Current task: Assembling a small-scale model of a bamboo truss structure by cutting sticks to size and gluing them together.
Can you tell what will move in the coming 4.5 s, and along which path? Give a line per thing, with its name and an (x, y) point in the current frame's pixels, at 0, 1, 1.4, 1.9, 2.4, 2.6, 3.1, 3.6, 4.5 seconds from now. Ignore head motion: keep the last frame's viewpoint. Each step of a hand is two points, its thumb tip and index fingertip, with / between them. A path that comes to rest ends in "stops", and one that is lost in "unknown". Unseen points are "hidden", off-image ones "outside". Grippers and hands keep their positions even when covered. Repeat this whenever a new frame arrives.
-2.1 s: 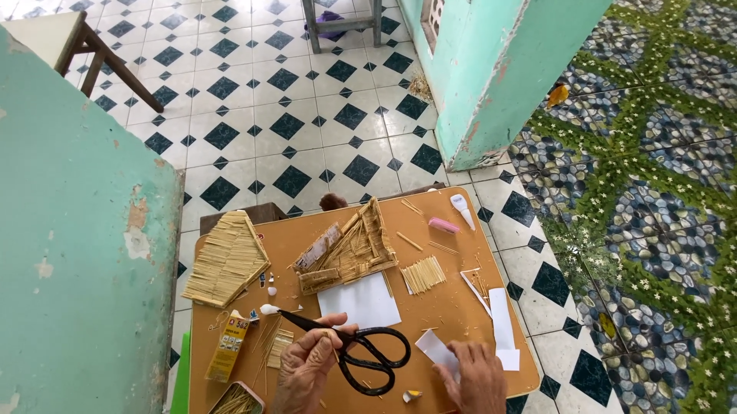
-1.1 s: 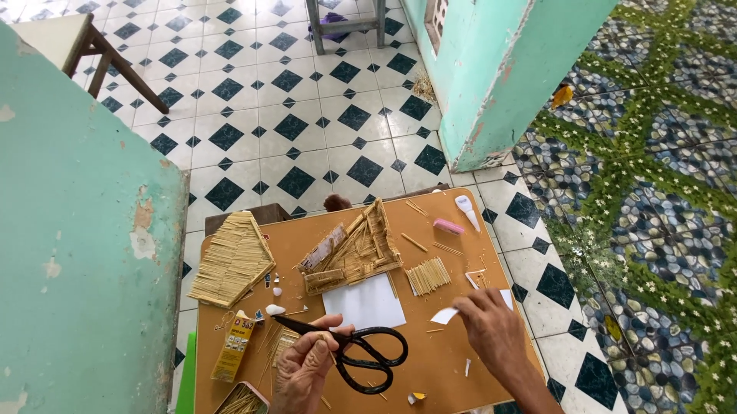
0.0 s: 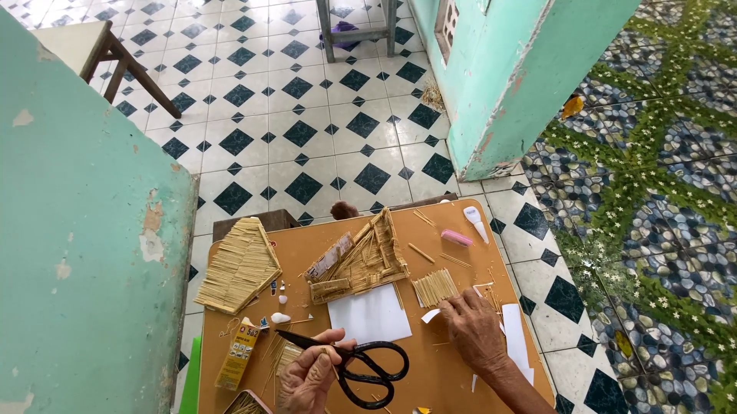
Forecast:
black scissors: (346, 358) (349, 359) (343, 362) (342, 362) (346, 362) (346, 362) (346, 362) (353, 362) (362, 363)
short white paper strip: (433, 315) (442, 333) (429, 345) (426, 337) (452, 343) (466, 341) (449, 343) (444, 346) (438, 349)
small bunch of thin bamboo sticks: (329, 360) (332, 359) (327, 364) (326, 365) (331, 364) (331, 365) (331, 366) (338, 363) (346, 362)
left hand: (325, 355)/(339, 358) (330, 357)/(344, 360) (324, 359)/(338, 362) (324, 359)/(337, 362) (328, 359)/(340, 362) (328, 358)/(342, 361) (328, 359)/(341, 363) (334, 358)/(349, 362) (344, 358)/(358, 362)
right hand: (451, 312)/(444, 302) (466, 322)/(450, 317) (431, 330)/(421, 328) (420, 340)/(416, 339) (451, 356)/(440, 343) (461, 347)/(455, 339) (447, 355)/(435, 342) (436, 353)/(432, 347) (435, 362)/(422, 348)

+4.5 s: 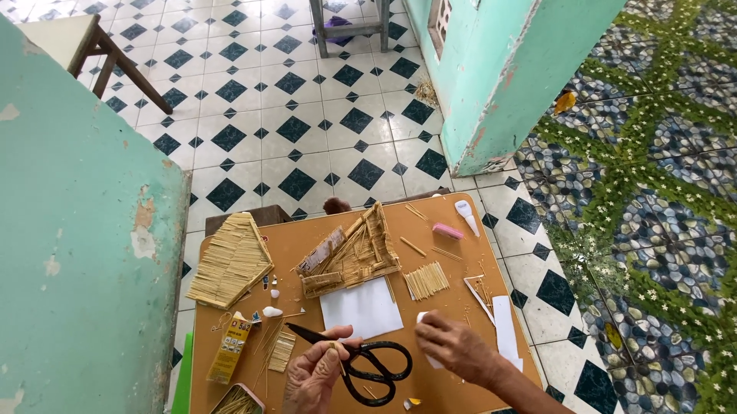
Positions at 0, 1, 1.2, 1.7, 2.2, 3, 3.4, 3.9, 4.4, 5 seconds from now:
black scissors: (351, 354) (352, 357) (356, 362) (354, 368) (357, 367) (402, 364) (430, 367) (429, 365) (440, 363) (470, 364)
short white paper strip: (428, 340) (462, 351) (466, 352) (477, 356) (459, 347) (517, 357) (517, 361) (510, 368) stops
small bunch of thin bamboo sticks: (336, 353) (343, 357) (346, 361) (343, 365) (345, 364) (391, 355) (424, 353) (425, 351) (443, 352) (448, 347)
left hand: (334, 350)/(348, 353) (340, 353)/(353, 355) (345, 356)/(358, 358) (341, 362)/(355, 362) (343, 361)/(356, 362) (392, 353)/(404, 355) (427, 355)/(436, 362) (428, 352)/(435, 360) (449, 355)/(454, 362) (452, 347)/(457, 359)
right hand: (425, 353)/(412, 339) (463, 361)/(454, 349) (468, 351)/(455, 338) (479, 353)/(465, 348) (458, 352)/(446, 339) (523, 358)/(532, 345) (512, 358)/(534, 345) (511, 372)/(529, 349) (442, 397)/(462, 352) (456, 393)/(480, 366)

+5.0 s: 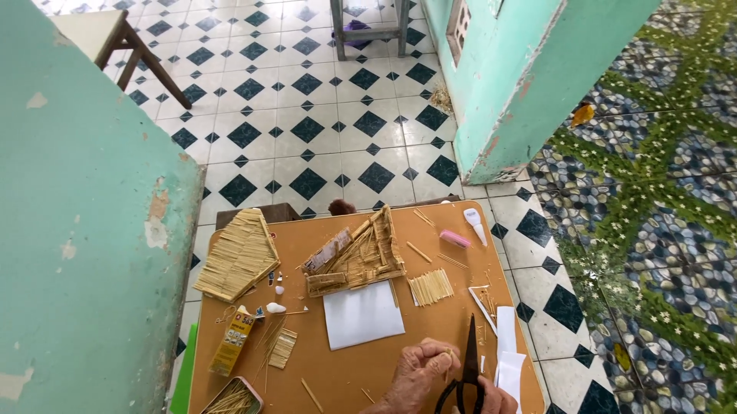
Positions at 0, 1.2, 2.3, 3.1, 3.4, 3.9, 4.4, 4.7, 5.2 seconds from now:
black scissors: (470, 374) (463, 370) (464, 360) stops
small bunch of thin bamboo sticks: (448, 355) (417, 366) (394, 363) (392, 363) (398, 345) (408, 345) (406, 352) (403, 350) (393, 344)
left hand: (453, 355)/(456, 368) (416, 370)/(420, 367) (391, 364)/(396, 362) (384, 368)/(389, 363) (385, 350)/(391, 345) (388, 342)/(399, 340) (389, 349)/(405, 348) (388, 350)/(401, 346) (391, 351)/(396, 347)
right hand: (454, 403)/(480, 378) (449, 401)/(483, 369) (396, 357)/(397, 355) (399, 359)/(395, 354) (413, 341)/(411, 337) (425, 348)/(420, 340) (426, 351)/(422, 345) (420, 347)/(416, 344) (396, 345)/(395, 343)

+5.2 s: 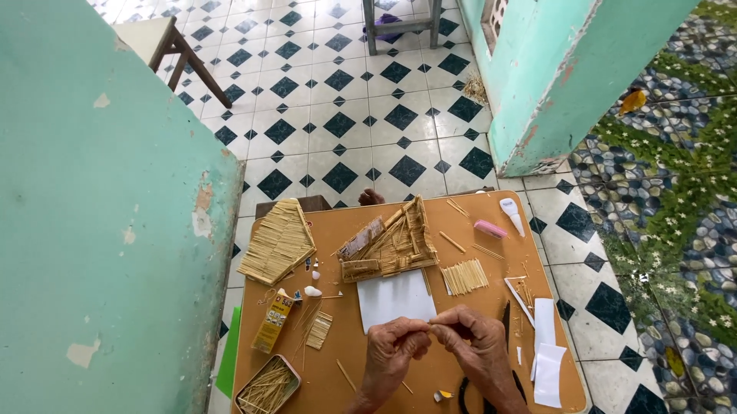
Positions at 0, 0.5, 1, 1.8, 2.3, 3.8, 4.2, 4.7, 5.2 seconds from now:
small bunch of thin bamboo sticks: (430, 327) (430, 338) (413, 325) (353, 299) (362, 296) (418, 349) (409, 355) (363, 359) (368, 344)
left hand: (427, 333)/(432, 330) (425, 343)/(432, 341) (404, 334)/(409, 332) (350, 302)/(356, 300) (358, 303)/(366, 303) (418, 354)/(424, 363) (409, 359)/(415, 362) (359, 366)/(357, 362) (355, 350)/(362, 344)
right hand: (432, 328)/(432, 326) (435, 342)/(433, 336) (423, 336)/(424, 317) (453, 344)/(449, 344) (444, 346)/(448, 343) (421, 349)/(417, 345) (408, 356)/(413, 352) (371, 358)/(368, 349) (397, 351)/(391, 336)

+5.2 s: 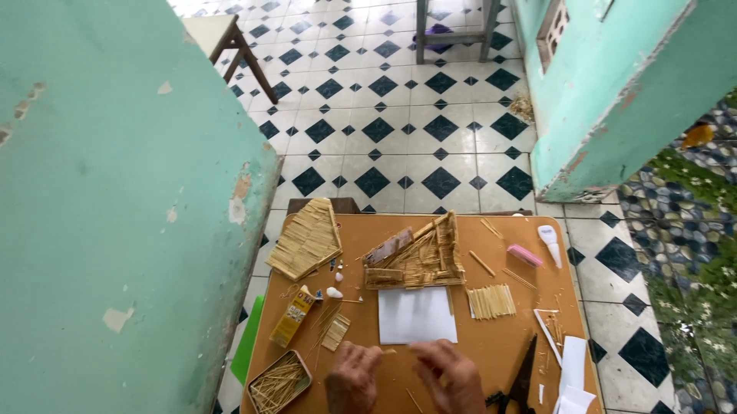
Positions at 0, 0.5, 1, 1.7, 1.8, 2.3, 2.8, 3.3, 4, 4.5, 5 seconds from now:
small bunch of thin bamboo sticks: (386, 352) (451, 372) (484, 371) (493, 369) stops
left hand: (372, 355)/(379, 350) (448, 379)/(451, 378) (477, 372)/(478, 374) (368, 299)/(368, 282) (370, 294)/(367, 272) (367, 265)/(355, 251) (357, 262)/(353, 254) (359, 260)/(357, 254) (357, 257)/(360, 251) (361, 263)/(364, 250) (349, 284)/(351, 265)
right hand: (414, 364)/(410, 348) (462, 380)/(450, 366) (492, 373)/(494, 369) (504, 366)/(496, 360) (499, 338)/(501, 335) (464, 231)/(469, 231) (455, 213)/(463, 232) (456, 210)/(461, 232) (462, 212)/(463, 219) (478, 221)/(470, 216) (492, 247)/(478, 233)

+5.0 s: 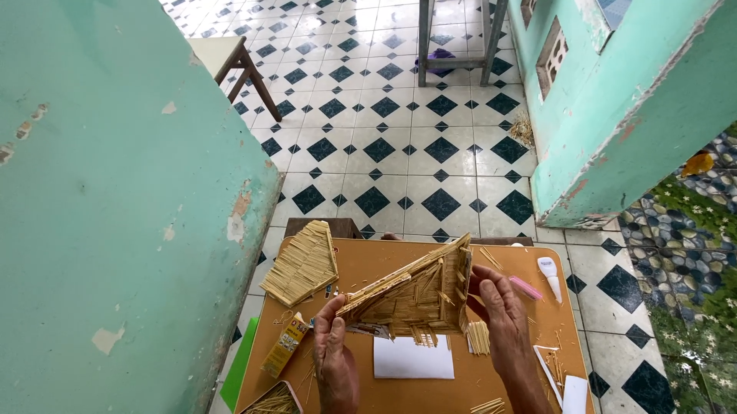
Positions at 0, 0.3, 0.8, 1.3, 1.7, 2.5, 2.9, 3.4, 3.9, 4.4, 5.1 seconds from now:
triangular bamboo truss model: (417, 298) (421, 309) (434, 316) (437, 318) (438, 316) (420, 279) (418, 277) (418, 278) (421, 282) stops
left hand: (339, 320)/(342, 299) (340, 331)/(341, 307) (344, 336)/(348, 311) (345, 338)/(350, 312) (347, 335)/(354, 313) (354, 298)/(351, 282) (357, 292)/(354, 280) (360, 288)/(354, 277) (363, 287)/(355, 276) (360, 288)/(353, 277) (360, 293)/(354, 281)
right hand: (485, 285)/(471, 269) (491, 300)/(476, 281) (510, 315)/(493, 295) (513, 320)/(497, 301) (513, 318)/(496, 298) (466, 250)/(456, 247) (461, 243)/(455, 244) (452, 244)/(448, 248) (457, 249)/(453, 254) stops

